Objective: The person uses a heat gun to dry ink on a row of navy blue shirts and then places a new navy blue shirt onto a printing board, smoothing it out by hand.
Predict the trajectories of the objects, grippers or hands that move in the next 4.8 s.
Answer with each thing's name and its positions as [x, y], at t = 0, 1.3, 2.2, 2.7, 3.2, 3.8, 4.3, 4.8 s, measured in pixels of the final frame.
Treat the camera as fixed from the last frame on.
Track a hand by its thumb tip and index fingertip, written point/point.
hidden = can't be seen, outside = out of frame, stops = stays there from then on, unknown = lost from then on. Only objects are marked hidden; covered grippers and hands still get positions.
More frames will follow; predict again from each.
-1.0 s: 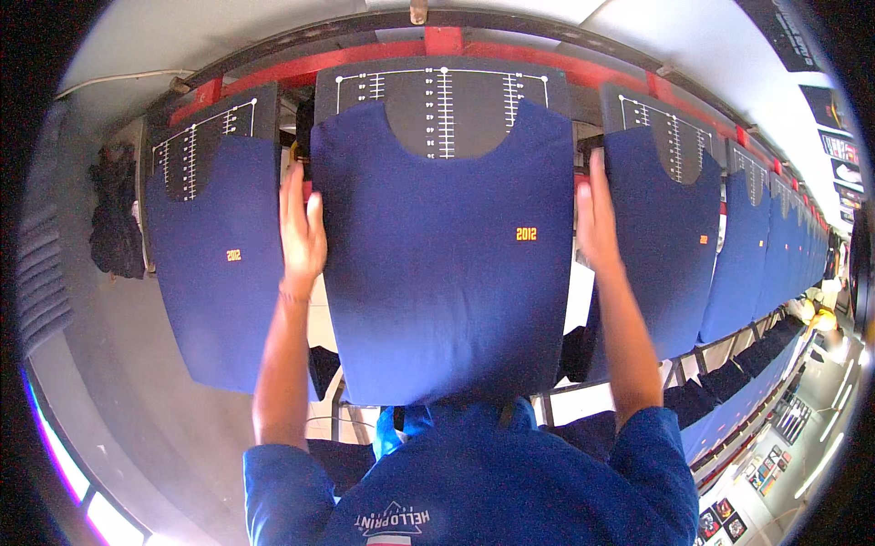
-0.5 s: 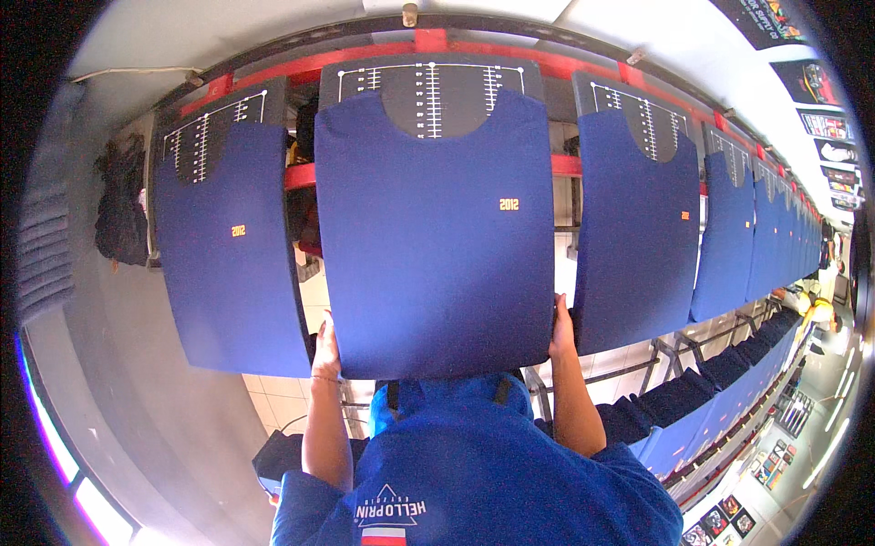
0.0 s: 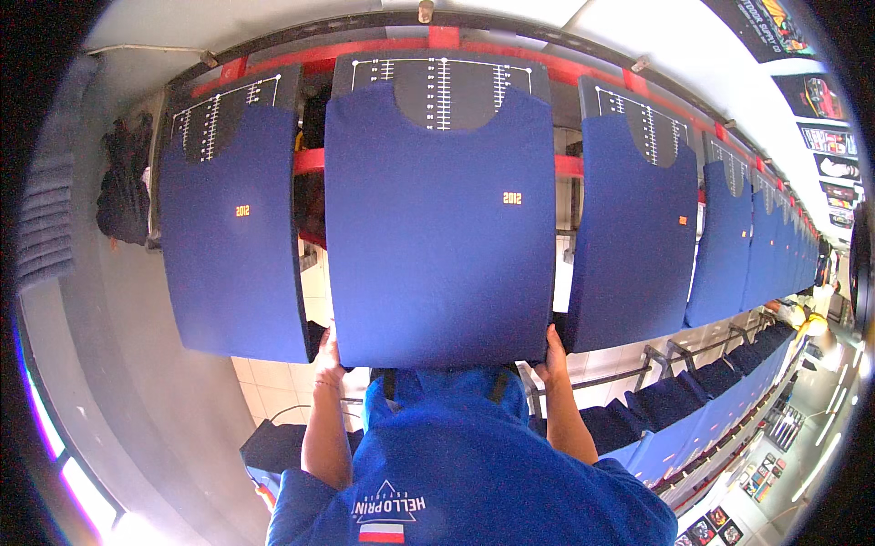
navy blue shirt with orange 2012 print: [232, 235] [232, 235] [232, 235] [232, 235] [232, 235] [233, 239] [86, 145] [238, 232]
left hand: [331, 319]/[350, 318] [322, 104]/[318, 104] [457, 220]/[443, 176] [559, 320]/[568, 277] [194, 253]/[171, 238] [147, 302]/[160, 293] unknown
right hand: [553, 325]/[536, 319] [323, 138]/[335, 86] [493, 336]/[487, 291] [408, 359]/[391, 327] [302, 306]/[310, 260] [336, 305]/[370, 292] unknown

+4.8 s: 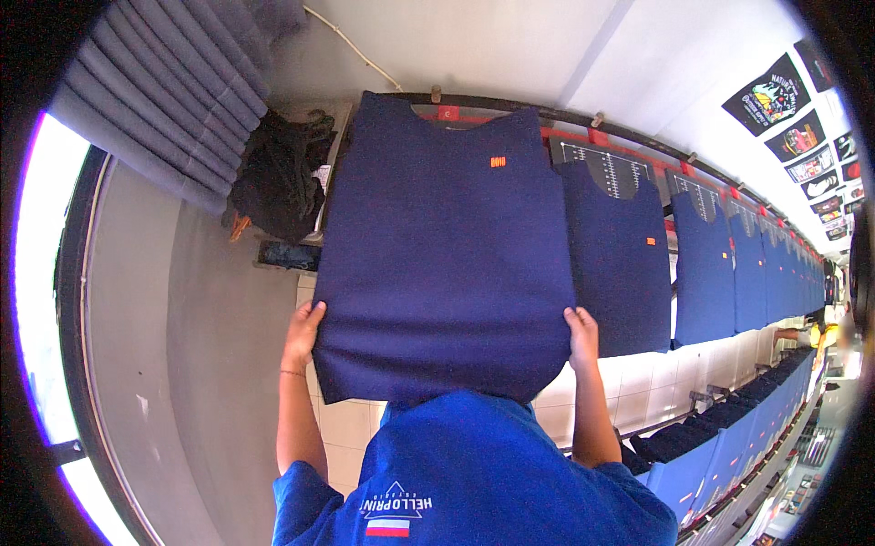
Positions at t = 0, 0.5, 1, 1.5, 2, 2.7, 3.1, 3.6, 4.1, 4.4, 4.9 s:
navy blue shirt with orange 2012 print: [444, 253] [446, 283] [451, 281] [447, 288] [443, 279] [443, 273] stops
left hand: [324, 304]/[332, 302] [340, 382]/[343, 388] [336, 368]/[332, 367] [400, 162]/[401, 146] [398, 148]/[392, 147] [404, 148]/[394, 141] [381, 162]/[367, 140] [343, 332]/[363, 338] [352, 333]/[367, 336] [353, 341]/[366, 346] [356, 344]/[370, 348]
right hand: [567, 310]/[563, 311] [547, 391]/[546, 394] [545, 391]/[549, 391] [513, 182]/[516, 165] [512, 159]/[517, 158] [507, 159]/[517, 148] [531, 163]/[547, 145] [546, 345]/[528, 345] [452, 316]/[453, 276] [417, 219]/[423, 182] [384, 158]/[387, 127]

